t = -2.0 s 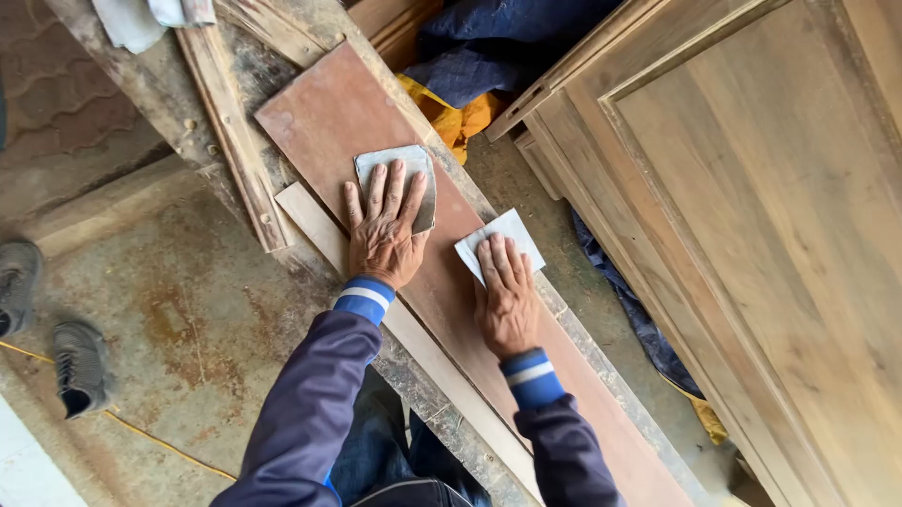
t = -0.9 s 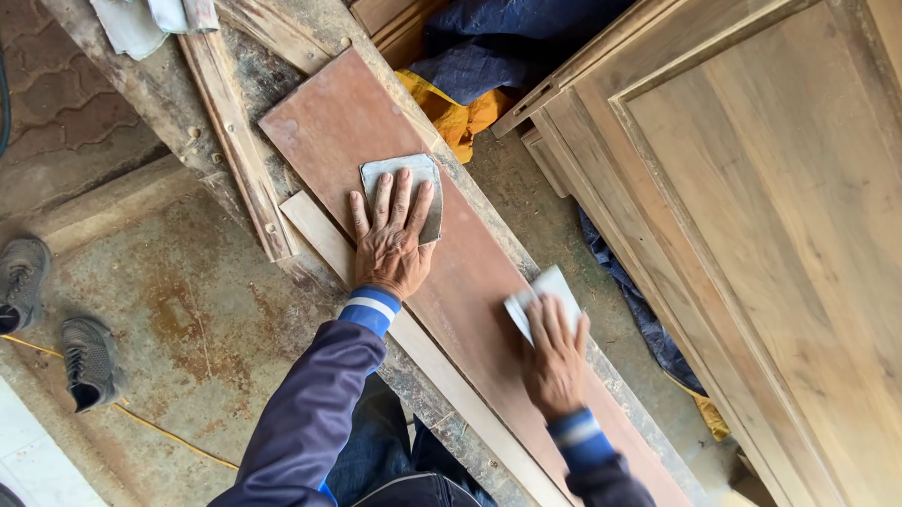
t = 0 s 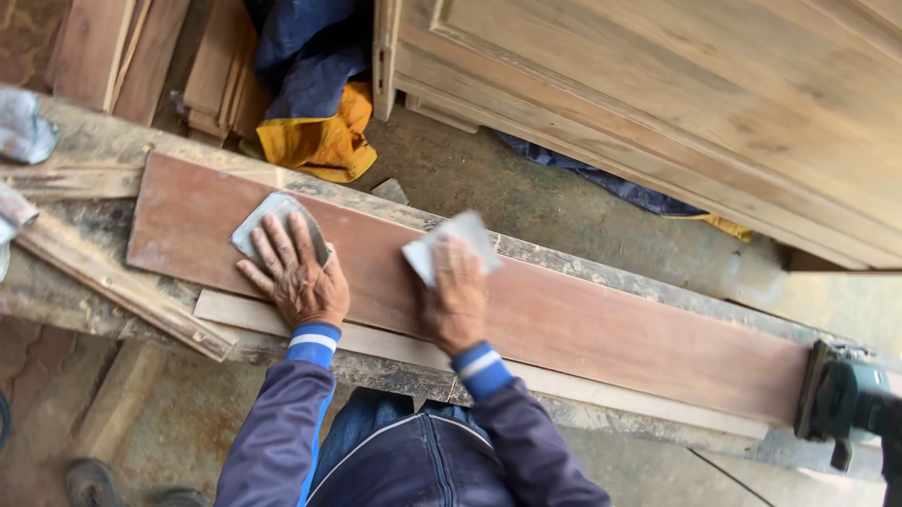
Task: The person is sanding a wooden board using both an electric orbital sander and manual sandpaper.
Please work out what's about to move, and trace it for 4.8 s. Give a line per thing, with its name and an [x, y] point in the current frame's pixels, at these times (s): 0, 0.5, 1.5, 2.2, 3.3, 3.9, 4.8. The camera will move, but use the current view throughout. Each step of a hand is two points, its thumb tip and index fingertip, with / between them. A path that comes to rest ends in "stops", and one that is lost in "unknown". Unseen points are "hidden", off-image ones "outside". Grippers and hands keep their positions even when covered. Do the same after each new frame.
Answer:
worn grey sandpaper with curled dark edge: [279, 232] [276, 233] [279, 221] [157, 255] [154, 243] [353, 247] [335, 256]
pale square folded sandpaper: [451, 251] [635, 316] [407, 237] [168, 172] [425, 275] [512, 327] [607, 381]
left hand: [334, 248]/[295, 214] [327, 248]/[288, 217] [325, 246]/[286, 203] [215, 259]/[151, 230] [221, 250]/[158, 218] [400, 281]/[382, 243] [355, 295]/[363, 256]
right hand: [437, 284]/[441, 242] [607, 324]/[626, 299] [400, 274]/[397, 233] [184, 200]/[164, 171] [421, 312]/[410, 276] [491, 351]/[500, 322] [583, 395]/[599, 369]

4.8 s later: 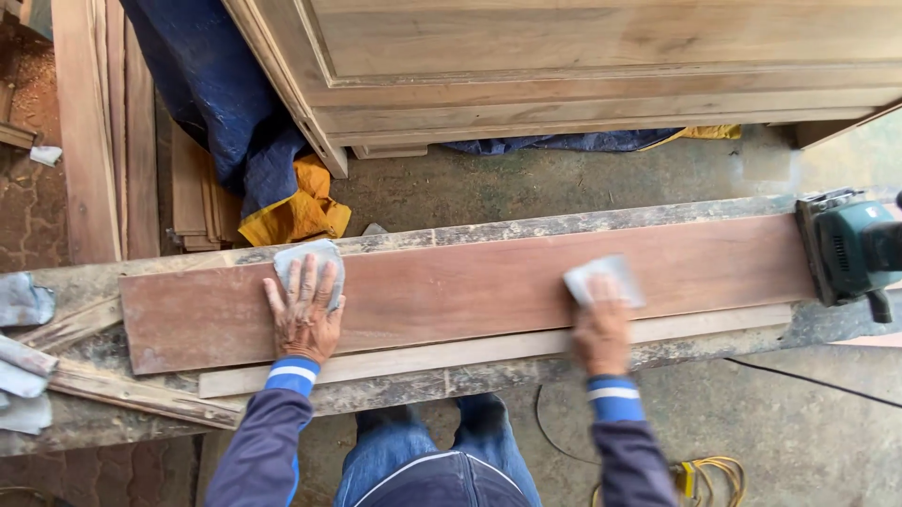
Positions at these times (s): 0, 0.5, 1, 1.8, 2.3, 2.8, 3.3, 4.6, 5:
worn grey sandpaper with curled dark edge: [310, 273] [265, 275] [254, 275] [483, 285] [472, 293] [471, 291] [472, 290] [318, 281] [218, 299]
pale square folded sandpaper: [603, 284] [357, 306] [449, 296] [545, 311] [694, 284] [752, 235] [654, 230] [370, 271] [462, 275]
left hand: [343, 300]/[333, 263] [297, 306]/[295, 270] [281, 307]/[278, 268] [479, 326]/[503, 289] [468, 326]/[495, 296] [469, 324]/[493, 294] [472, 324]/[495, 292] [352, 300]/[328, 263] [268, 293]/[219, 281]
right hand: [588, 308]/[590, 277] [355, 335]/[344, 295] [437, 323]/[435, 288] [526, 338]/[539, 303] [666, 295]/[675, 276] [716, 239]/[732, 221] [636, 254]/[637, 226] [363, 313]/[346, 280] [481, 312]/[447, 286]

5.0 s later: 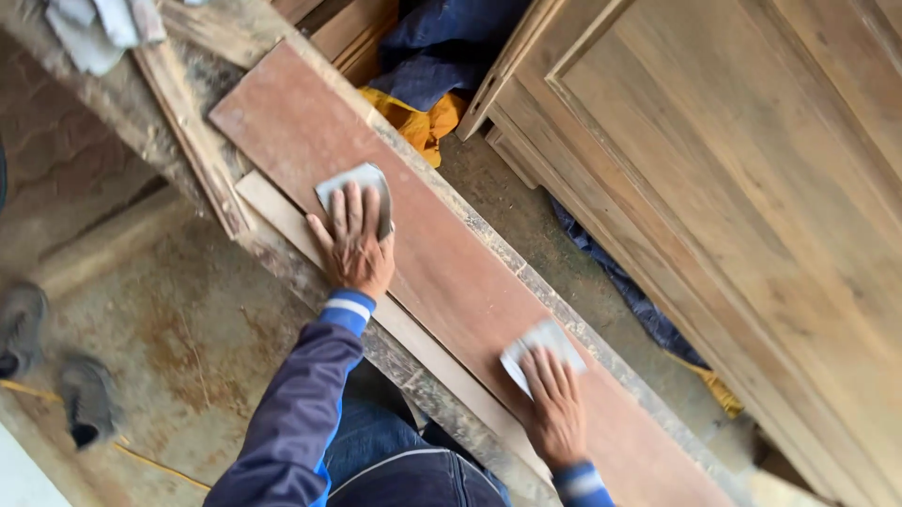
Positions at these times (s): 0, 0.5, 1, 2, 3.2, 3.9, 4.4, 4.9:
worn grey sandpaper with curled dark edge: [355, 199] [335, 215] [337, 219] [333, 218] [331, 225] [323, 223] [326, 215] [271, 146]
pale square folded sandpaper: [543, 358] [426, 252] [543, 379] [404, 236] [551, 368] [497, 307] [379, 194] [469, 318]
left hand: [391, 228]/[371, 187] [371, 235]/[346, 197] [362, 249]/[351, 207] [364, 244]/[338, 203] [360, 252]/[335, 212] [354, 247]/[327, 208] [356, 237]/[329, 198] [308, 169]/[276, 125]
right hand: [529, 398]/[526, 356] [426, 296]/[410, 261] [542, 417]/[529, 385] [405, 276]/[390, 244] [547, 389]/[535, 368] [504, 344]/[484, 311] [374, 230]/[360, 201] [457, 351]/[449, 320]

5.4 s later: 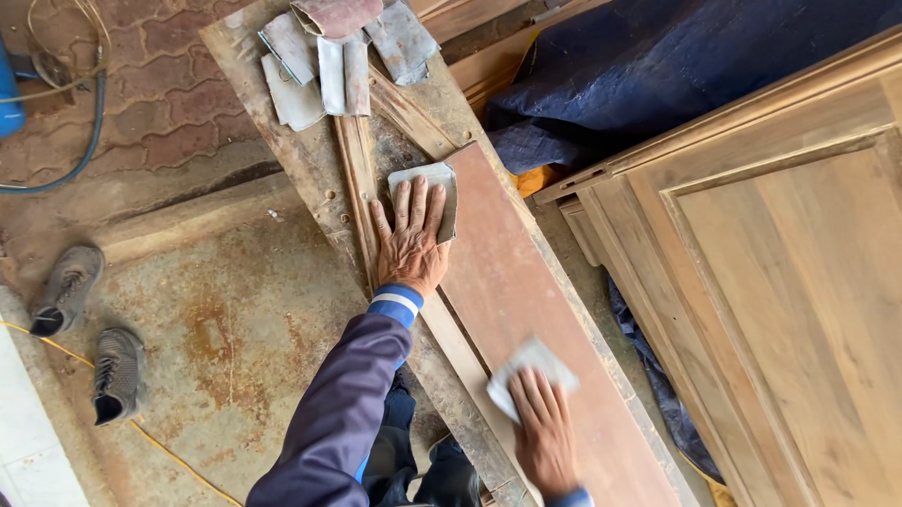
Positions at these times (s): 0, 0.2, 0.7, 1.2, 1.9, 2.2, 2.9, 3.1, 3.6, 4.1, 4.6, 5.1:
worn grey sandpaper with curled dark edge: [423, 201] [424, 202] [423, 195] [427, 188] [503, 299] [517, 317] [510, 321] [519, 322] [513, 323] [515, 326] [466, 273] [477, 274]
pale square folded sandpaper: [531, 380] [548, 428] [521, 336] [487, 271] [621, 397] [684, 459] [623, 469] outside [586, 448] [571, 411] [568, 456] [561, 431]
left hand: [450, 230]/[437, 185] [450, 230]/[438, 187] [449, 225]/[438, 181] [452, 221]/[443, 177] [519, 338]/[527, 297] [534, 352]/[530, 310] [533, 351]/[526, 310] [538, 350]/[534, 310] [533, 350]/[530, 310] [537, 353]/[531, 312] [487, 298]/[487, 261] [499, 306]/[495, 261]
right hand: [514, 413]/[514, 375] [526, 453]/[533, 423] [502, 368]/[505, 330] [463, 305]/[468, 268] [583, 413]/[612, 389] [651, 480]/[683, 454] [601, 504]/[610, 463] outside [575, 491]/[573, 446] [558, 449]/[559, 410] [549, 490]/[554, 451] [539, 469]/[548, 427]

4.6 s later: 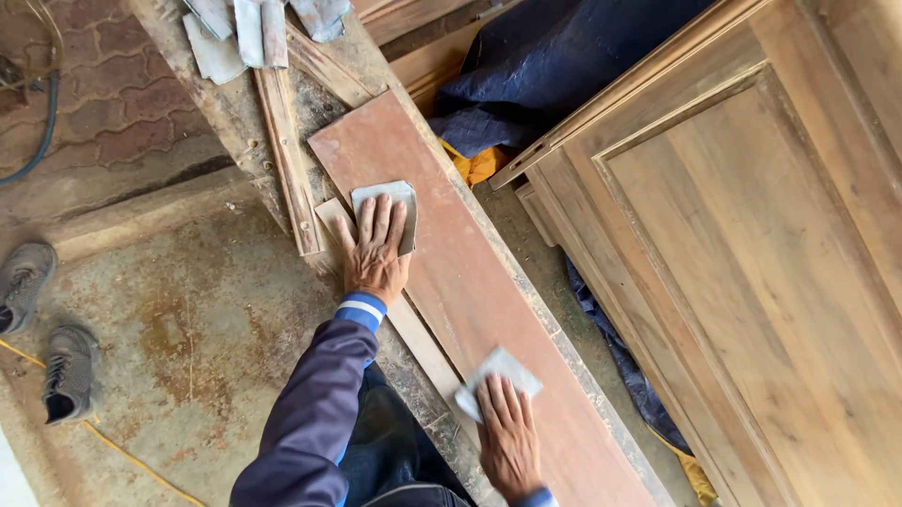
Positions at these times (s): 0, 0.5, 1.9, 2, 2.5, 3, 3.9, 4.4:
worn grey sandpaper with curled dark edge: [383, 217] [396, 218] [378, 209] [378, 210] [375, 206] [380, 212] [326, 158] [322, 182]
pale square folded sandpaper: [498, 386] [492, 365] [561, 355] [598, 391] [556, 390] outside [434, 217] [432, 220]
left hand: [410, 243]/[400, 202] [421, 249]/[410, 203] [404, 244]/[391, 205] [401, 243]/[390, 206] [397, 237]/[384, 199] [404, 247]/[397, 205] [326, 201]/[342, 142] [350, 217]/[332, 165]
right hand: [481, 421]/[482, 382] [473, 403]/[478, 361] [531, 377]/[559, 347] [570, 413]/[592, 384] [524, 409]/[548, 382] [587, 474]/[613, 466] [410, 247]/[418, 205] [422, 260]/[415, 218]

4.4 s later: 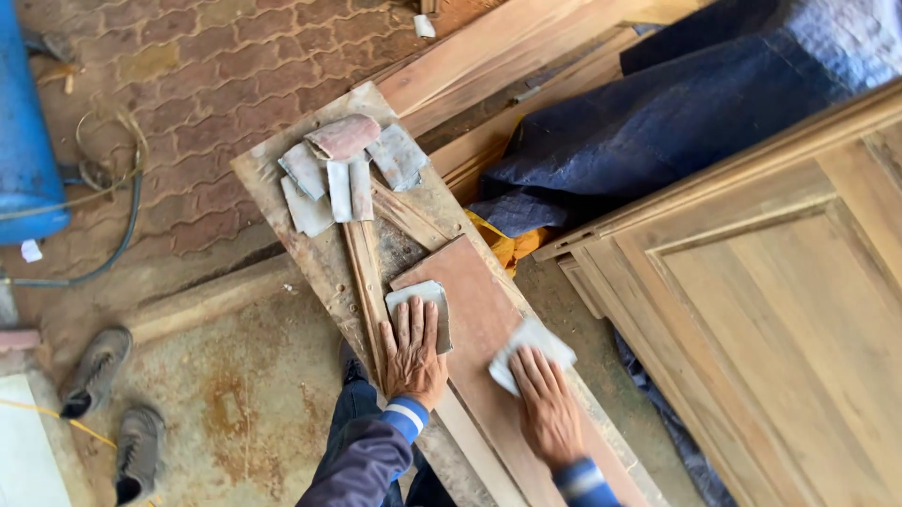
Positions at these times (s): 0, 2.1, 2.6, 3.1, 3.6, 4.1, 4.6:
right hand: [525, 396]/[516, 357] outside outside outside outside outside outside

